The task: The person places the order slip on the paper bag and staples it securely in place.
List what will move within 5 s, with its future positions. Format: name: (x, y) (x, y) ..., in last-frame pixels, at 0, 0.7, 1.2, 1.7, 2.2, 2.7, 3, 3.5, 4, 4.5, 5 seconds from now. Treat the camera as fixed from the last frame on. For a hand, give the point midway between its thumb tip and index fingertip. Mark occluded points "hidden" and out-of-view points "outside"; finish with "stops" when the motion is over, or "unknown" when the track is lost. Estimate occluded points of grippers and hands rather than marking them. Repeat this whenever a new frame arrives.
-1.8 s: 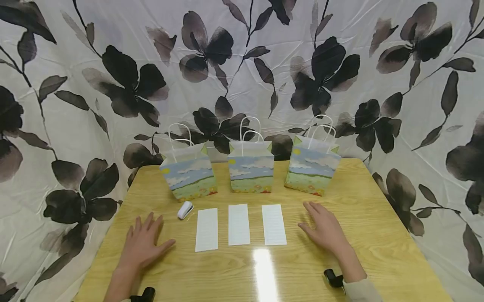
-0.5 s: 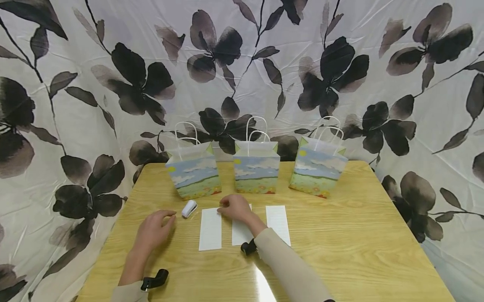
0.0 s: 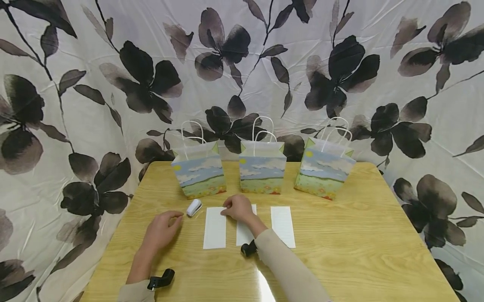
white paper order slip: (215, 227) (220, 227) (215, 216) (208, 188) (200, 173) (201, 171) (203, 172) stops
left hand: (177, 214) (173, 208) (167, 184) (167, 165) (176, 155) (178, 156) (181, 158) (182, 160) (183, 161) (184, 160) (171, 160)
right hand: (216, 208) (215, 208) (211, 198) (204, 179) (198, 165) (199, 160) stops

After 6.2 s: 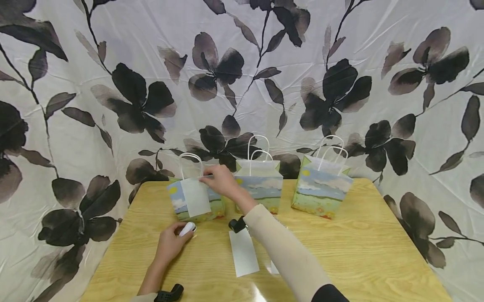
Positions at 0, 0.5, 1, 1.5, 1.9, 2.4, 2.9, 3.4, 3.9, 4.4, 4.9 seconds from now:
small white stapler: (187, 230) (182, 231) (176, 224) (169, 204) (171, 182) (186, 175) (191, 176) (193, 175) (192, 176) (191, 175) (191, 180)
left hand: (185, 226) (178, 226) (172, 219) (169, 202) (169, 181) (185, 173) (190, 176) (190, 175) (190, 178) stops

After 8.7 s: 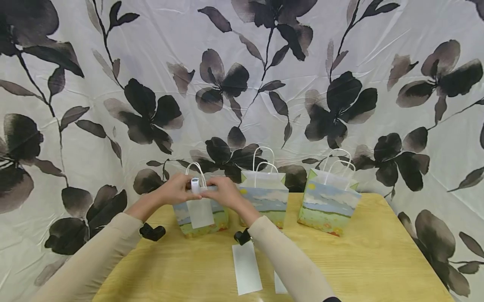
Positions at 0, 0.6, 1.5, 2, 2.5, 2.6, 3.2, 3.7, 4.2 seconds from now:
small white stapler: (195, 185) (195, 187) (192, 187) (192, 187) (192, 186) (192, 187) (193, 188) (189, 183) (170, 199)
left hand: (196, 193) (191, 193) (188, 191) (188, 193) (188, 194) (187, 193) (189, 194) (184, 186) (167, 200)
right hand: (196, 191) (194, 193) (190, 193) (188, 194) (187, 194) (186, 193) (187, 194) (195, 192) (199, 183)

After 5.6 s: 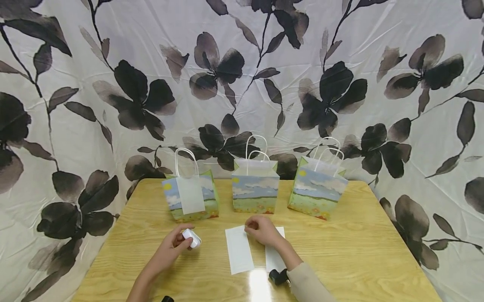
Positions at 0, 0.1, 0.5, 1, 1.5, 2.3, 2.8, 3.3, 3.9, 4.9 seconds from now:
white paper order slip: (239, 249) (239, 249) (240, 249) (239, 249) (240, 249) (234, 267) (232, 270) (234, 253) (251, 219) (259, 186)
left hand: (187, 229) (186, 231) (184, 233) (189, 234) (189, 233) (188, 234) (184, 229) (195, 230) (220, 211) (235, 174)
right hand: (237, 226) (237, 225) (235, 225) (233, 226) (233, 227) (235, 229) (223, 249) (230, 234) (250, 203) (259, 179)

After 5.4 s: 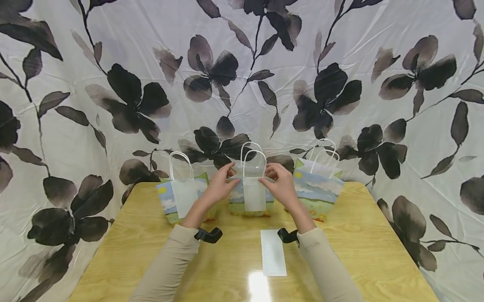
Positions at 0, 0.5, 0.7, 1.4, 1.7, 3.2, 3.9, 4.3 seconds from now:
left hand: (231, 169) (232, 175) (233, 175) (238, 176) (238, 176) (227, 176) (180, 233) (179, 238)

